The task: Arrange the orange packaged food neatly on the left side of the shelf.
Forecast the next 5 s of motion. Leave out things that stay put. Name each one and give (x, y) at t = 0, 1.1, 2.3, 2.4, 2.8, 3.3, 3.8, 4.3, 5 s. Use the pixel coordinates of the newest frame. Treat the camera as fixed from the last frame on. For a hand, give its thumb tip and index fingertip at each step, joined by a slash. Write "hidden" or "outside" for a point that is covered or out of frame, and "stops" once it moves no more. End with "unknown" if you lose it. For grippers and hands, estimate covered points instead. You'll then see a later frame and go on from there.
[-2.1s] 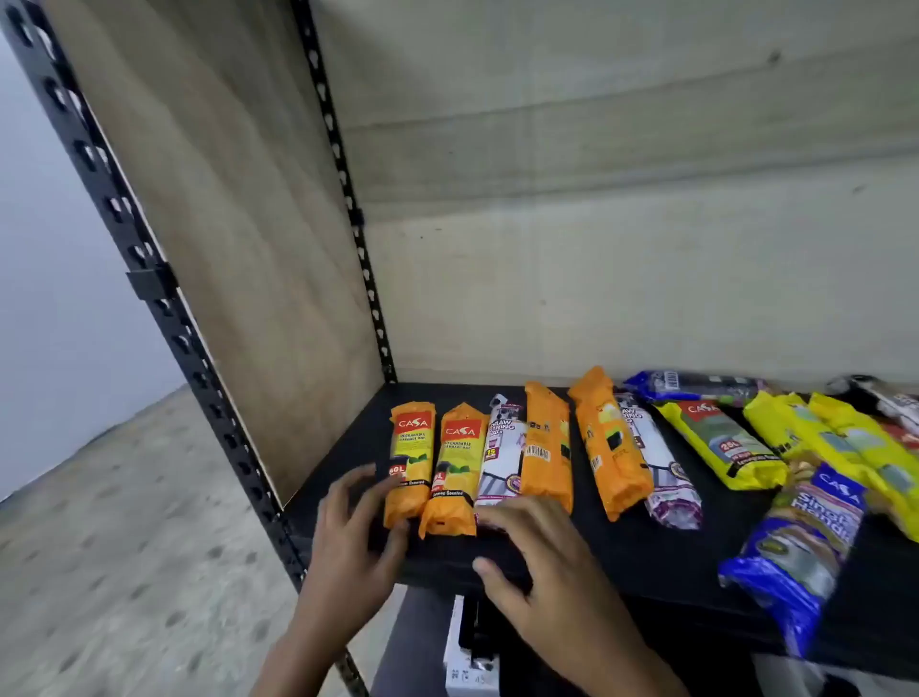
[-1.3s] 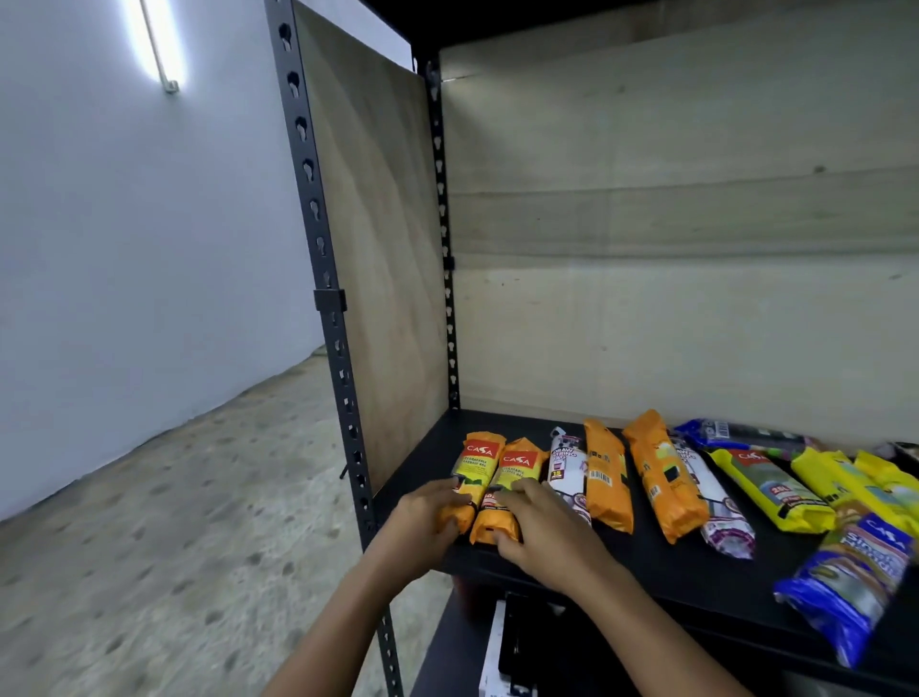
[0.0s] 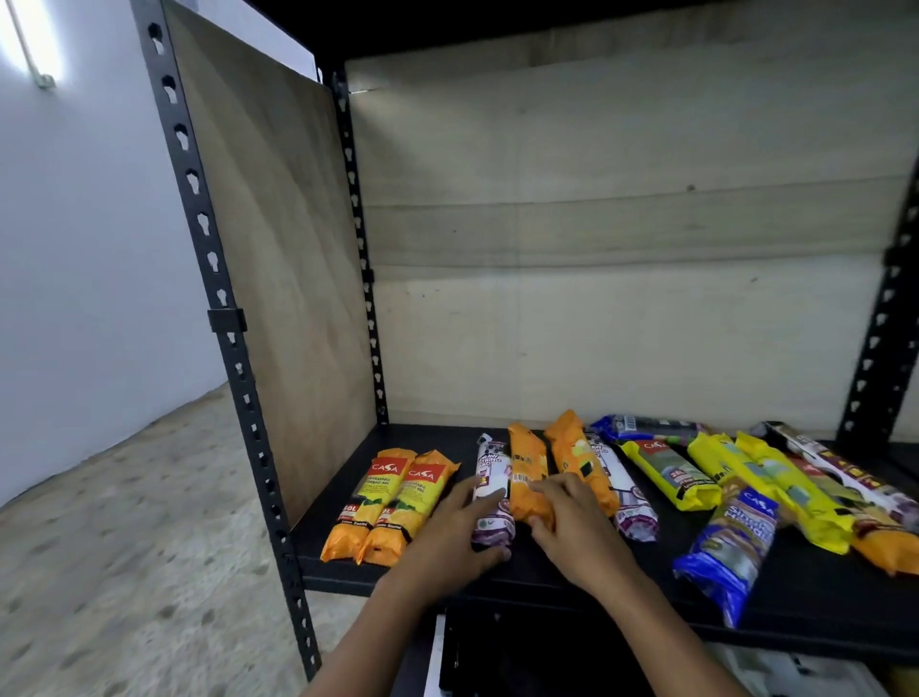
orange packet: (528, 473) (449, 506) (460, 508) stops
orange packet: (580, 460) (580, 460) (580, 460) (580, 460) (580, 460) (580, 460) (580, 460) (587, 460) (525, 476)
white and purple packet: (492, 489) (379, 469) (416, 474) (446, 474) (570, 451) (665, 465) (659, 475) stops
left hand: (509, 549)/(503, 483) (371, 513)/(374, 480) (409, 526)/(410, 492) (441, 525)/(442, 491) (572, 503)/(574, 469) (686, 502)/(682, 482) (666, 533)/(662, 476) (609, 529)/(612, 474) (520, 524)/(546, 489)
right hand: (529, 512)/(528, 474) (433, 548)/(454, 534) (466, 552)/(460, 525) (502, 544)/(497, 522) (637, 528)/(630, 515) (704, 528)/(699, 519) (698, 524)/(690, 514) (688, 541)/(693, 529) (734, 540)/(729, 529)

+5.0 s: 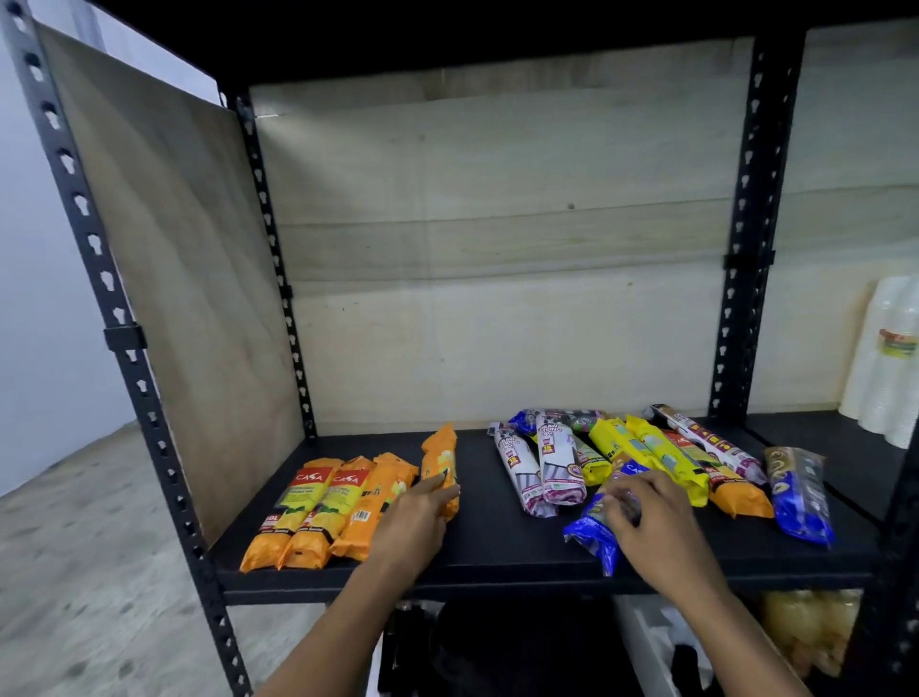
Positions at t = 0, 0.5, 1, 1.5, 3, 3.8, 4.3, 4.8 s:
orange packet: (439, 469) (434, 484) (434, 494) (434, 494) (437, 485) (429, 489) (431, 480) (345, 452)
orange packet: (722, 480) (722, 480) (722, 480) (702, 462) (494, 482) (467, 506) (467, 501) (394, 470)
left hand: (435, 512)/(459, 479) (431, 541)/(453, 507) (558, 497)/(561, 480) (632, 515)/(635, 499) (438, 507)/(438, 491) (423, 550)/(438, 489) (421, 521)/(445, 486) (327, 504)/(348, 474)
right hand: (609, 502)/(607, 493) (564, 521)/(570, 510) (666, 488)/(669, 470) (720, 505)/(716, 466) (487, 509)/(503, 481) (434, 561)/(457, 489) (446, 542)/(455, 488) (375, 508)/(389, 460)

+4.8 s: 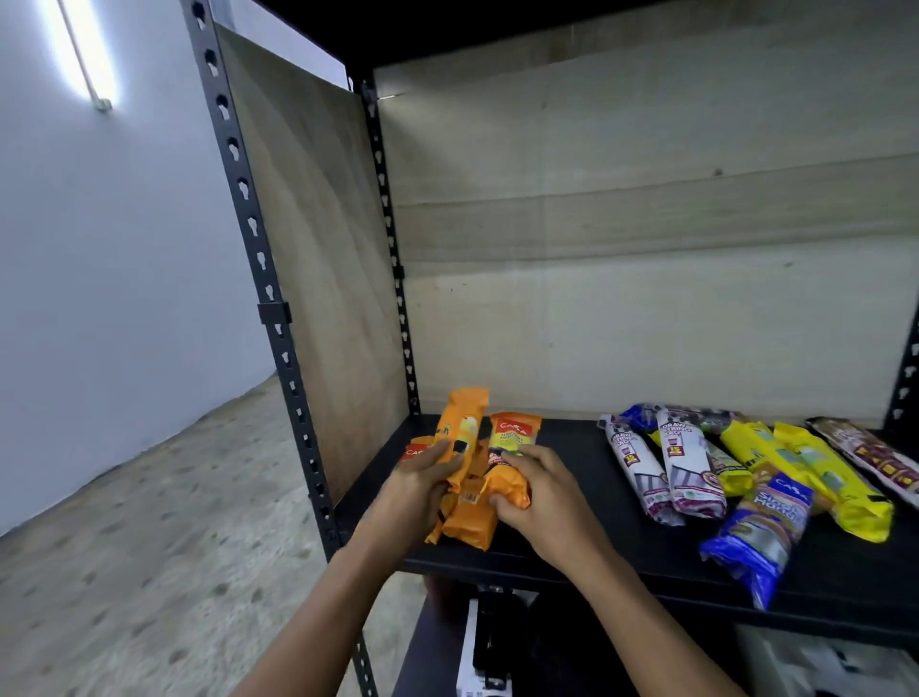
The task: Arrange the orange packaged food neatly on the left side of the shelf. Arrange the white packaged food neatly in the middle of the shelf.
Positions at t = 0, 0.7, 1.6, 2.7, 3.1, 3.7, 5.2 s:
orange packet: (458, 434) (427, 462) (421, 469) stops
orange packet: (508, 457) (461, 475) stops
white and purple packet: (689, 464) (689, 464) (671, 458) (638, 472) (601, 498) (590, 503) (604, 497)
white and purple packet: (640, 469) (640, 469) (640, 469) (583, 469) (554, 493) (552, 495) (576, 483)
left hand: (441, 483)/(461, 455) (413, 509)/(431, 473) (626, 505)/(618, 456) (590, 506)/(590, 466) (554, 530)/(556, 486) (547, 541)/(563, 491) (822, 535)/(799, 492)
right hand: (491, 494)/(504, 446) (437, 513)/(451, 463) (649, 459)/(655, 428) (630, 474)/(643, 450) (589, 503)/(607, 482) (576, 502)/(593, 488) (888, 466)/(896, 443)

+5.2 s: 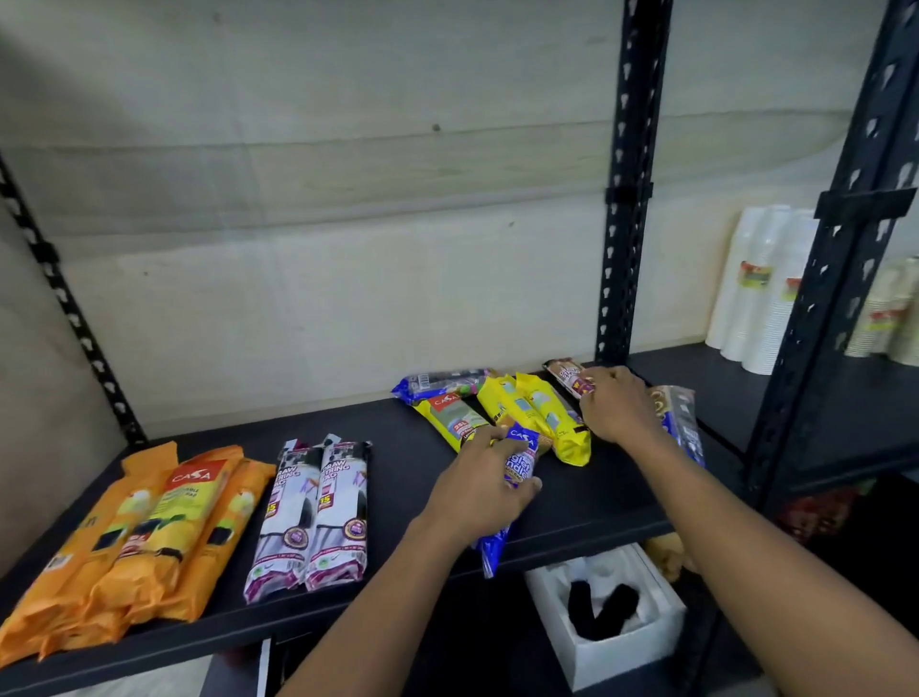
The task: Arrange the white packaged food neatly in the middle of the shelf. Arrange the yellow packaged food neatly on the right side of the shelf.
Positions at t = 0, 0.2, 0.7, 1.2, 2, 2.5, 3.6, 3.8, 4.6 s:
white and maroon packet: (574, 381) (575, 383) (575, 383) (519, 377) (382, 489) (361, 503) (368, 498) stops
yellow packet with red logo: (454, 420) (454, 420) (454, 420) (454, 420) (454, 420) (454, 420) (461, 422) (464, 422) (519, 376)
yellow packet: (554, 418) (554, 418) (554, 418) (554, 418) (554, 418) (554, 418) (543, 402) (549, 414) (606, 386)
left hand: (538, 478)/(524, 440) (530, 479)/(524, 441) (528, 478)/(522, 440) (448, 450)/(450, 441) (352, 489)/(350, 475) (332, 499)/(330, 479) (478, 451)/(472, 409) (479, 454)/(480, 410) (531, 395)/(535, 373)
right hand: (587, 397)/(593, 375) (584, 407)/(598, 386) (591, 412)/(596, 380) (517, 399)/(523, 368) (368, 495)/(386, 469) (342, 511)/(356, 490) (545, 425)/(549, 396) (547, 420)/(544, 395) (609, 387)/(607, 373)

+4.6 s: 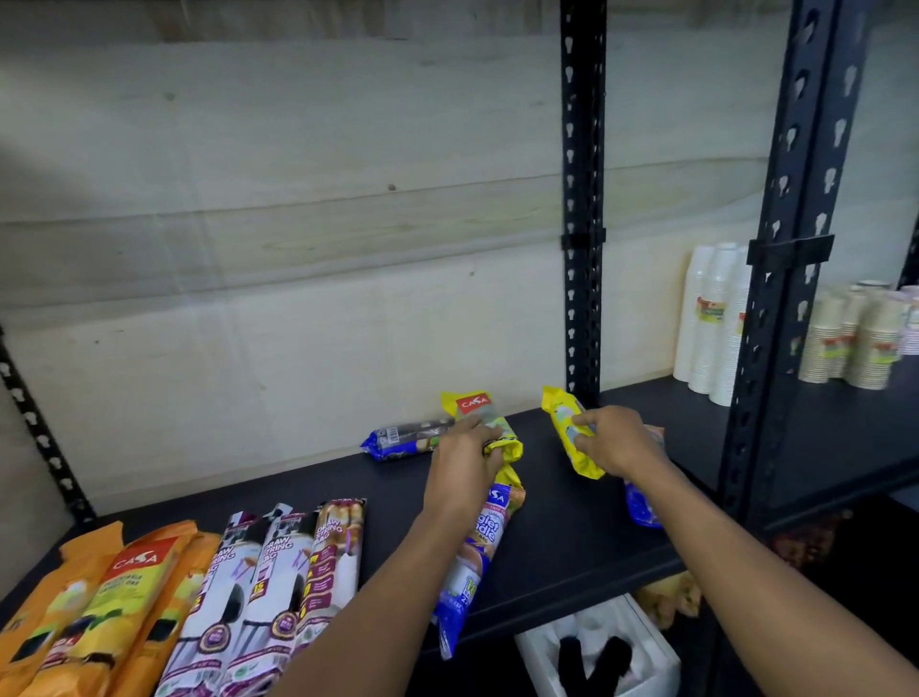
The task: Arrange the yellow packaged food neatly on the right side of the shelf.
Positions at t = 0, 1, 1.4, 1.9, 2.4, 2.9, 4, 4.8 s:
yellow packet with red logo: (484, 427) (535, 446) stops
yellow packet: (508, 479) (508, 479) (508, 479) (508, 479) (508, 479) (508, 479) (508, 479) (468, 452)
blue Single Handle packet: (474, 558) (474, 558) (474, 558) (478, 550) (466, 564) (387, 589) (389, 621) (374, 574)
blue and brown packet: (643, 496) (643, 496) (643, 496) (654, 474) (640, 499) (491, 553) (424, 607) (424, 547)
left hand: (496, 447)/(499, 424) (554, 470)/(549, 441) (533, 506)/(524, 481) (495, 548)/(484, 515) (486, 550)/(468, 513) (416, 553)/(389, 526) (412, 527)/(401, 520) (401, 454)/(395, 421)
right hand: (575, 433)/(573, 417) (567, 436)/(575, 418) (602, 466)/(620, 428) (622, 497)/(642, 462) (623, 512)/(634, 477) (497, 560)/(503, 509) (443, 554)/(442, 525) (463, 471)/(474, 431)

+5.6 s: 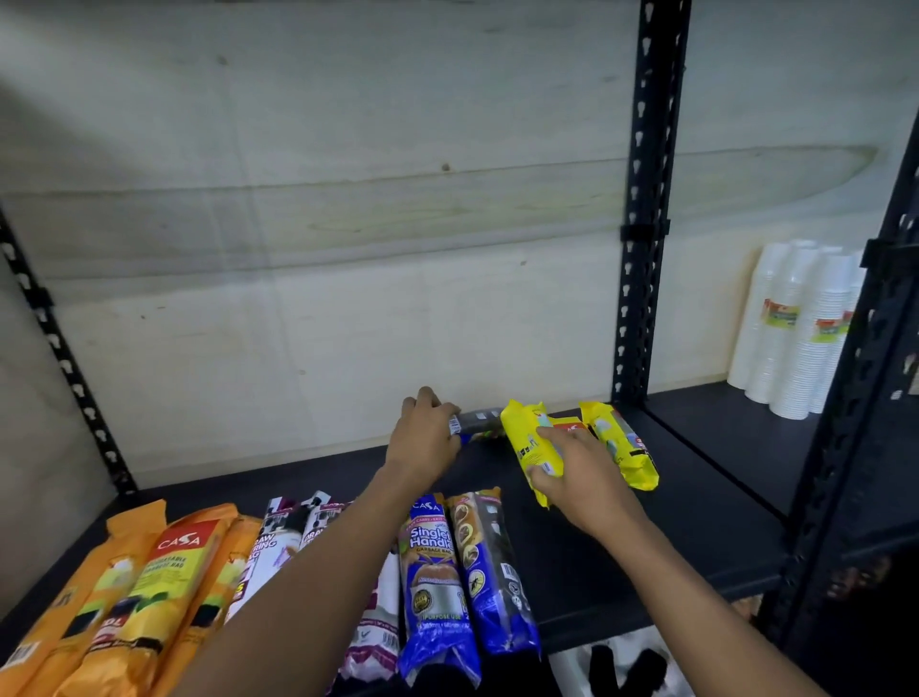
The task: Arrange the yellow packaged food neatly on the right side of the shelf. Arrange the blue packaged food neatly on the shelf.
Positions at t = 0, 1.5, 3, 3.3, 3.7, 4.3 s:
yellow packet with red logo: (569, 428) (569, 428) (579, 448) (576, 449) (576, 449) (621, 467)
yellow packet: (534, 450) (651, 582) (664, 591) stops
yellow packet: (620, 444) (620, 444) (620, 443) (616, 444) (617, 445) (673, 462)
blue and gray packet: (474, 427) (556, 563) (571, 565) stops
left hand: (454, 434)/(454, 407) (576, 603)/(572, 534) (612, 492)/(593, 443) (618, 490)/(603, 445) (607, 478)/(611, 454) (658, 507)/(659, 482)
right hand: (532, 466)/(542, 426) (621, 564)/(626, 511) (640, 485)/(649, 424) (630, 487)/(614, 430) (641, 476)/(625, 438) (711, 514)/(678, 463)

